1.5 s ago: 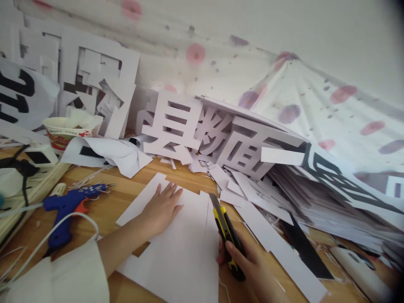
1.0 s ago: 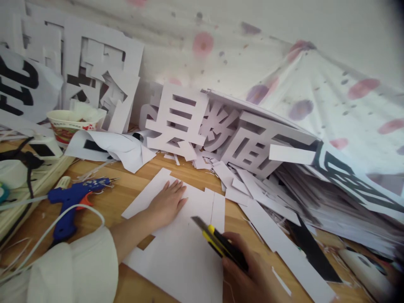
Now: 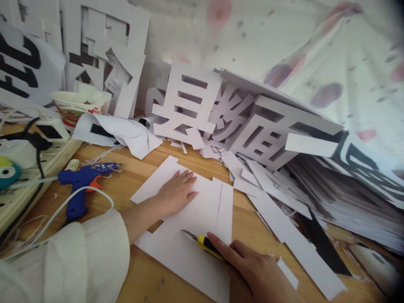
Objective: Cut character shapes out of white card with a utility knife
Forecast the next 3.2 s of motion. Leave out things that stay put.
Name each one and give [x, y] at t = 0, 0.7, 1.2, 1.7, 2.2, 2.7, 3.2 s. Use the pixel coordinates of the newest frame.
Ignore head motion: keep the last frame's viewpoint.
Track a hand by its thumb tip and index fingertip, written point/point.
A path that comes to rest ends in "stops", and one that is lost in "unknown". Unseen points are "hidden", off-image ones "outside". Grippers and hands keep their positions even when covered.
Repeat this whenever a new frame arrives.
yellow and black utility knife: [209, 246] [204, 238] [206, 239] [211, 241] [215, 245] [218, 247] [223, 250]
right hand: [232, 262]/[207, 235] [239, 257]/[202, 228] [238, 254]/[204, 229] [246, 258]/[208, 232] [257, 265]/[214, 233] [269, 274]/[216, 237] [278, 276]/[221, 241]

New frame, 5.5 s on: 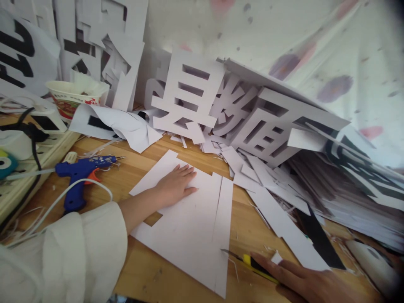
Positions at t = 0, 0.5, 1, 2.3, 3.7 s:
yellow and black utility knife: hidden hidden [231, 251] [204, 234] [230, 249]

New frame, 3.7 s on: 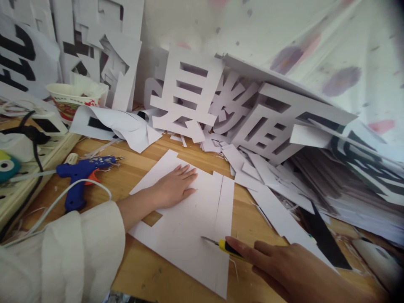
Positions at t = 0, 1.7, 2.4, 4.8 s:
yellow and black utility knife: [229, 248] [237, 262] [202, 240] [282, 279]
right hand: [268, 263]/[228, 239] [261, 277]/[240, 246] [223, 251]/[206, 227] [291, 287]/[277, 248]

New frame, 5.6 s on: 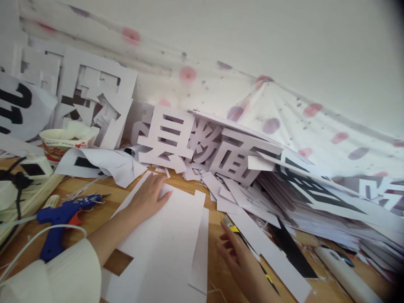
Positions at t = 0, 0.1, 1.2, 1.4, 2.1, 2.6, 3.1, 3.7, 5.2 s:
yellow and black utility knife: [243, 241] [243, 241] [243, 241] [243, 241] [243, 241] [236, 238] [201, 245] [182, 253] [181, 255]
notched white card sheet: [159, 246] [155, 245] [158, 246] [157, 245] [163, 234] stops
left hand: [169, 191]/[169, 181] [166, 186]/[166, 178] [165, 185]/[165, 178] [162, 182]/[162, 177] [176, 203]/[180, 194] [181, 222]/[185, 209] [183, 220]/[187, 211] unknown
right hand: [221, 243]/[219, 224] [210, 239]/[211, 219] [233, 202]/[237, 198] [217, 214]/[210, 213] [199, 245]/[200, 243] [234, 243]/[238, 230] [203, 253]/[205, 259] [186, 263]/[191, 266] [186, 265]/[190, 270]

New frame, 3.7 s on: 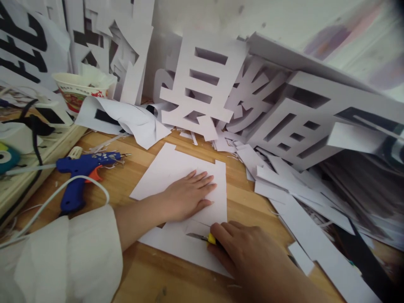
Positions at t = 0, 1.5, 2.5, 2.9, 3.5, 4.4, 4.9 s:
yellow and black utility knife: [212, 240] [210, 242] [204, 240] [207, 243] [214, 247] [217, 246] [220, 249]
right hand: [213, 243]/[218, 249] [212, 245]/[218, 253] [224, 254]/[216, 252] [227, 252]/[218, 253] [245, 263]/[225, 258] [238, 258]/[228, 258] [242, 264]/[231, 258]

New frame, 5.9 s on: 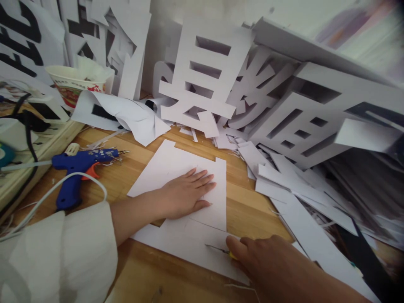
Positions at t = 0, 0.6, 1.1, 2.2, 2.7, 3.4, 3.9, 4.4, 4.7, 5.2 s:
yellow and black utility knife: [230, 254] [240, 257] [248, 260] [273, 269] [275, 273] [211, 244] [207, 243] [205, 246] [210, 248] [228, 255]
right hand: [259, 267]/[240, 262] [267, 276]/[249, 268] [269, 271]/[251, 264] [275, 273]/[268, 257] [271, 273]/[269, 268] [211, 248]/[219, 255] [210, 246]/[213, 253] [215, 251]/[213, 251] [221, 251]/[217, 251] [246, 265]/[234, 259]

